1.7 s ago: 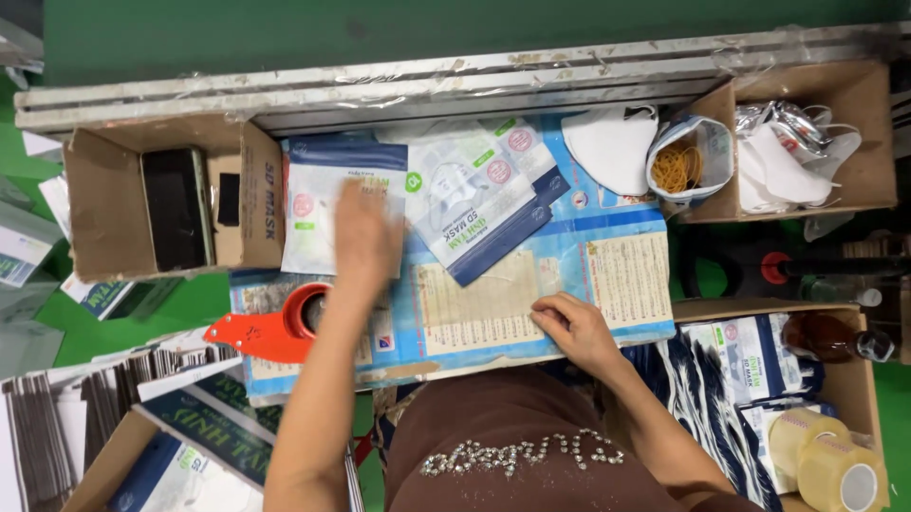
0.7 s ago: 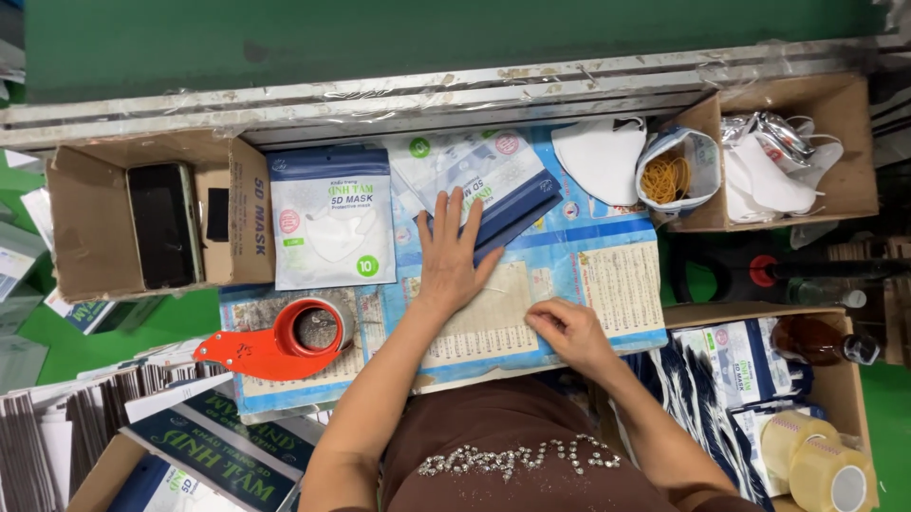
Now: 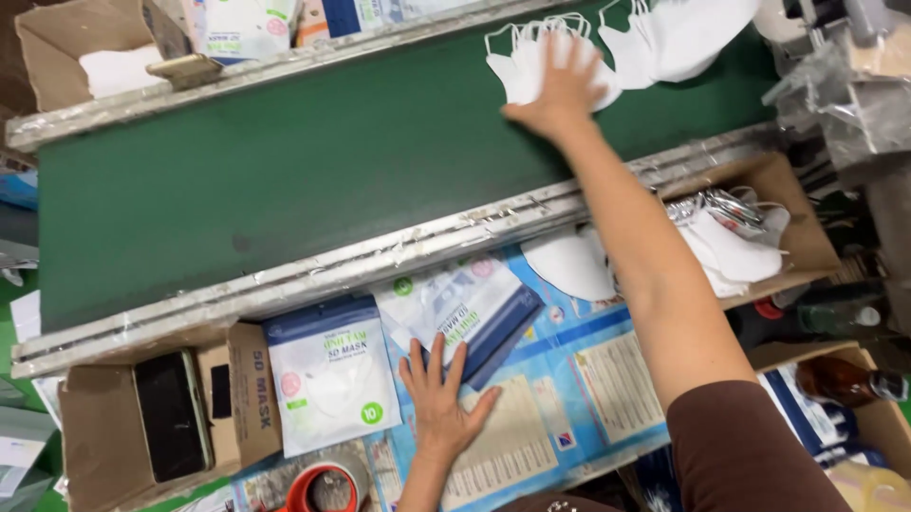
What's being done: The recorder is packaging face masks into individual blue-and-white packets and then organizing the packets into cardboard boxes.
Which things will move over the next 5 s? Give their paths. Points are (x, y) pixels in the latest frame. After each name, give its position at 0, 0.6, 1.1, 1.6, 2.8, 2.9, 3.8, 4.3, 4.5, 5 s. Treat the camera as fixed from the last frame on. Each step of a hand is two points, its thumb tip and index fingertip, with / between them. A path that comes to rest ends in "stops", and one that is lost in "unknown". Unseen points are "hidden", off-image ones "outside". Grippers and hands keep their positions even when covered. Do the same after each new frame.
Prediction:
stack of white face masks: (552, 68) (514, 266) (517, 427) (518, 441) (601, 348) (604, 357) (592, 364) hidden hidden hidden
blue-and-white mask packet: (473, 313) (473, 313) (473, 313) (473, 313) (490, 307) (492, 309) (508, 351) (549, 416) (586, 424) outside
left hand: (497, 390)/(461, 345) (499, 395)/(459, 350) (515, 452)/(500, 408) (536, 510)/(521, 438) (498, 341)/(499, 334) (497, 339)/(500, 333) (532, 383)/(529, 380) (612, 477)/(604, 450) (635, 497)/(626, 463) (630, 510)/(614, 483)
right hand: (502, 121)/(543, 35) (546, 280)/(533, 247) (539, 465)/(530, 396) (569, 460)/(554, 415) (574, 370)/(563, 350) (573, 372)/(564, 350) (552, 387)/(544, 367) (587, 435)/(580, 398) (608, 441)/(593, 410) (643, 476)/(636, 450)

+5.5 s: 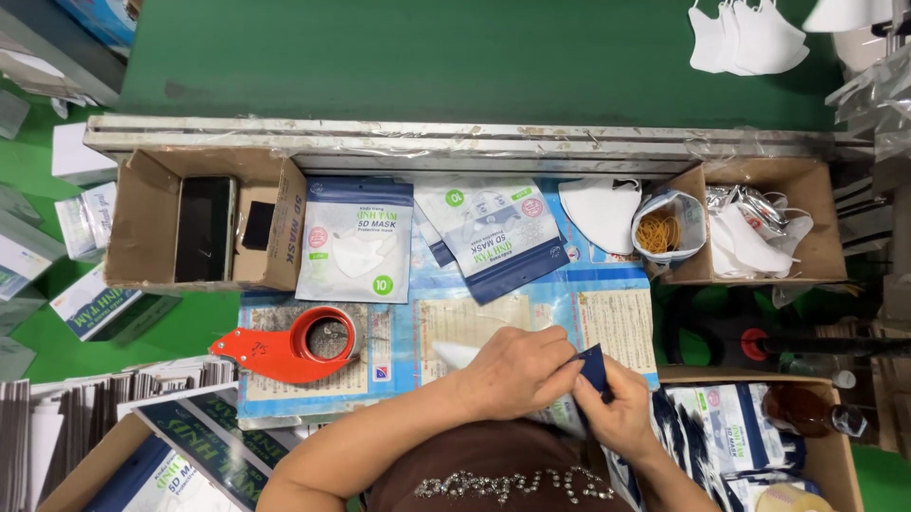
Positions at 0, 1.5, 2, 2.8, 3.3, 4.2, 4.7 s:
stack of white face masks: (747, 40) (747, 40) (747, 40) (747, 40) (747, 40) (638, 43) (478, 24)
blue-and-white mask packet: (541, 381) (354, 249) stops
blue-and-white mask packet: (503, 242) (503, 242) (503, 248) (521, 284) (527, 261) (535, 258) (535, 258)
left hand: (576, 370)/(559, 367) (416, 267)/(399, 238) (492, 261)/(455, 220) (513, 302)/(486, 252) (509, 276)/(478, 239) (495, 276)/(472, 248) (493, 275)/(473, 251)
right hand: (575, 379)/(573, 369) (552, 333)/(552, 332) (557, 335)/(557, 335) (553, 331)/(556, 326) (570, 281)/(588, 254) (601, 75)/(647, 32) (517, 26)/(516, 14)

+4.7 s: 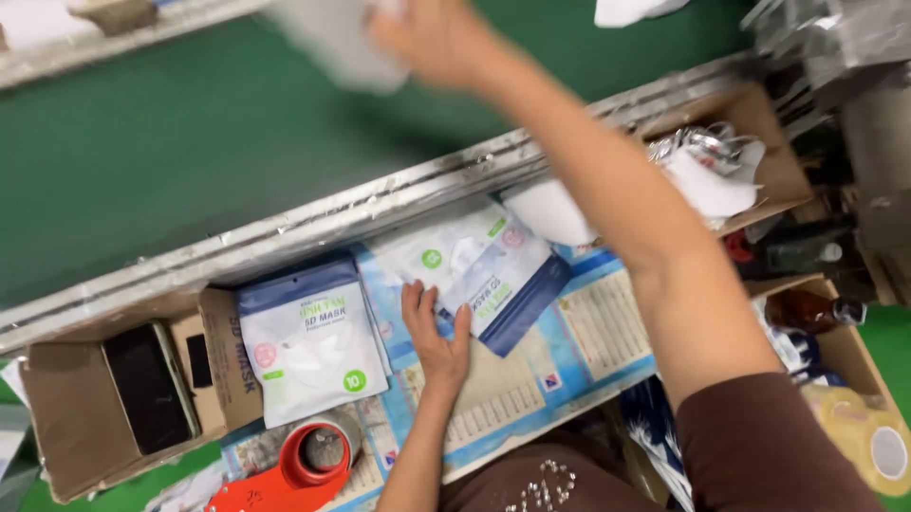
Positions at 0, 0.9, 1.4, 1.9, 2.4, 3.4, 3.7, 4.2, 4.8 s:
stack of white face masks: (346, 40) (516, 380) (532, 421) (581, 368) (566, 420) (595, 302) (601, 303) (569, 297) hidden
blue-and-white mask packet: (498, 284) (498, 284) (498, 284) (498, 284) (498, 284) (502, 273) (504, 256) (484, 262) (518, 336)
left hand: (466, 309)/(436, 290) (509, 420)/(489, 367) (537, 422)/(532, 387) (441, 386)/(530, 401) (540, 427)/(546, 403) (523, 296)/(516, 290) (525, 300)/(524, 288) (504, 292)/(500, 285) (569, 395)/(564, 382)
right hand: (388, 41)/(382, 23) (537, 412)/(526, 376) (545, 419)/(537, 387) (591, 436)/(561, 370) (543, 399)/(530, 357) (569, 315)/(562, 299) (574, 319)/(566, 298) (546, 318)/(541, 297) (585, 351)/(573, 327)

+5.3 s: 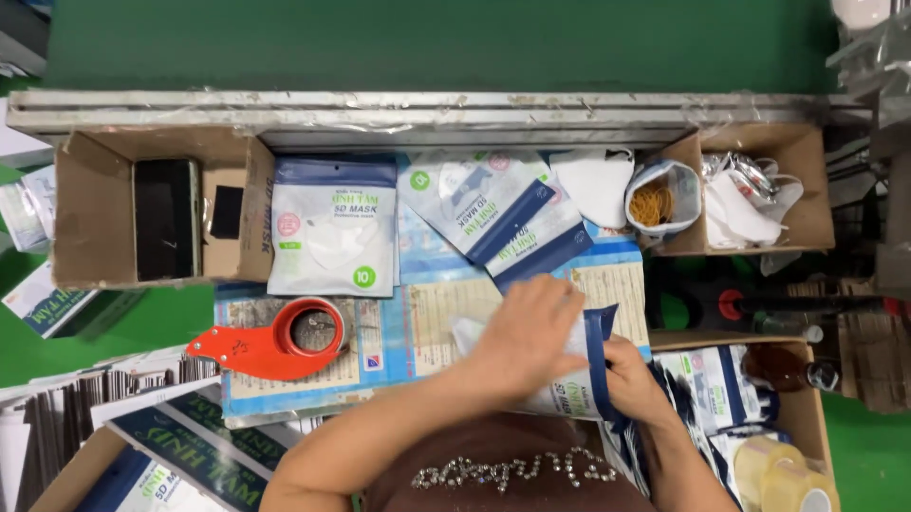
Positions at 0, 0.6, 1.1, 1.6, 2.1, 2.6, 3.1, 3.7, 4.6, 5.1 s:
blue-and-white mask packet: (552, 363) (551, 381) (533, 344) (547, 322) (353, 222) (333, 217) stops
printed cardboard mask box: (178, 458) (178, 458) (178, 458) (178, 458) (178, 458) (178, 458) (178, 458) (178, 458) outside outside
left hand: (589, 373)/(589, 312) (579, 356)/(558, 349) (536, 307)/(533, 297) (532, 325)/(498, 254) (357, 227)/(306, 188) (463, 265)/(446, 234) (465, 378)/(445, 361) outside outside outside
right hand: (577, 363)/(568, 358) (582, 353)/(579, 336) (588, 363)/(588, 356) (621, 326)/(609, 320) (578, 282)/(587, 270) (573, 293)/(578, 285) (568, 321)/(571, 312) (561, 305)/(563, 299) outside outside

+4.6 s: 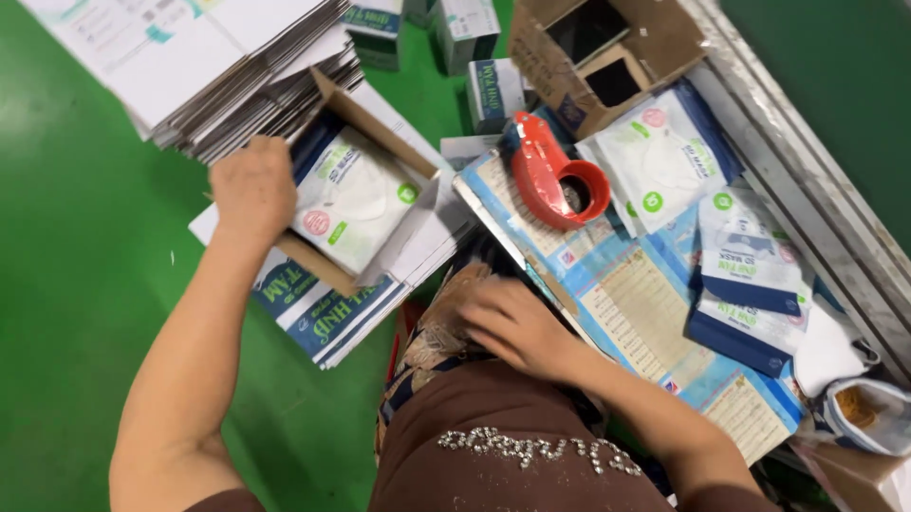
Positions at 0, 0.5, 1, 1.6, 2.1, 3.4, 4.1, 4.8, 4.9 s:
red tape dispenser: (555, 176) (555, 176) (555, 176) (555, 176) (555, 184) (399, 225) (388, 215) (413, 241) (410, 237)
printed cardboard mask box: (356, 192) (347, 178) (328, 202) (336, 209) (379, 234) (365, 247) (362, 240) (368, 236) (367, 235)
left hand: (278, 163)/(278, 161) (360, 218)/(332, 193) (349, 243)/(313, 197) (288, 154)/(243, 133) (351, 175)/(309, 171) (293, 188)/(290, 174) (306, 165)/(314, 168) (325, 191)/(291, 182) (336, 182)/(314, 183)
right hand: (472, 335)/(466, 308) (374, 246)/(361, 218) (356, 147)/(341, 142) (352, 188)/(339, 171) (539, 234)/(568, 197) (430, 238)/(425, 219) (432, 228)/(428, 213) (426, 237)/(438, 215) (427, 237)/(438, 214)

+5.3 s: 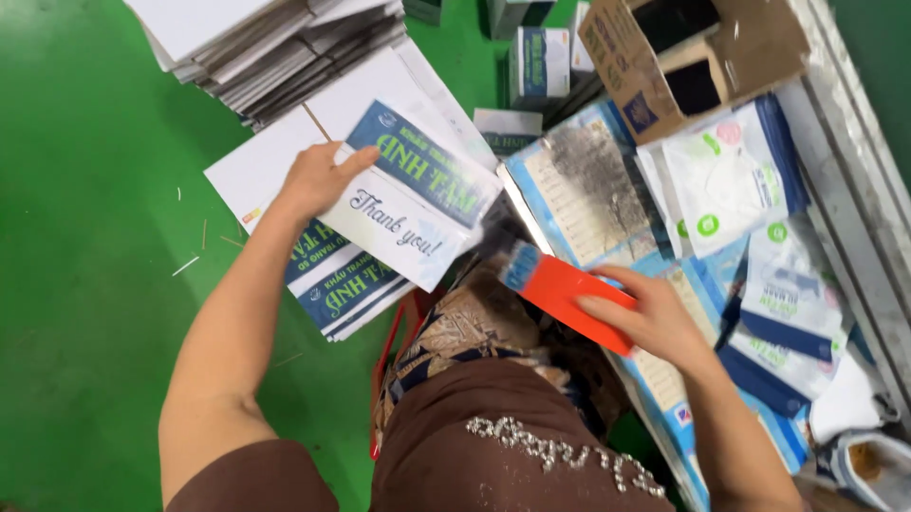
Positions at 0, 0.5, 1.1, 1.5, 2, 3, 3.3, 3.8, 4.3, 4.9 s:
red tape dispenser: (569, 296) (510, 204) (632, 193) (623, 191) stops
printed cardboard mask box: (410, 192) (350, 187) outside hidden hidden hidden hidden hidden hidden hidden
printed cardboard mask box: (327, 235) (327, 235) (327, 235) (327, 235) (368, 191) (465, 194) (461, 197) (398, 215) (396, 221) (436, 186)
left hand: (377, 157)/(363, 166) (295, 192)/(297, 203) outside (368, 148)/(347, 110) (315, 173)/(265, 141) (422, 253)/(408, 232) (395, 233)/(398, 211) (274, 131)/(266, 125) (444, 191)/(447, 143) (313, 209)/(284, 171)
right hand: (578, 298)/(583, 270) (515, 213)/(527, 192) (593, 249)/(619, 203) (590, 259)/(607, 211) (420, 288)/(435, 272) (471, 136)/(528, 59) (476, 130)/(528, 41) (434, 250)/(435, 176) (455, 249)/(451, 202) (464, 211)/(503, 142)

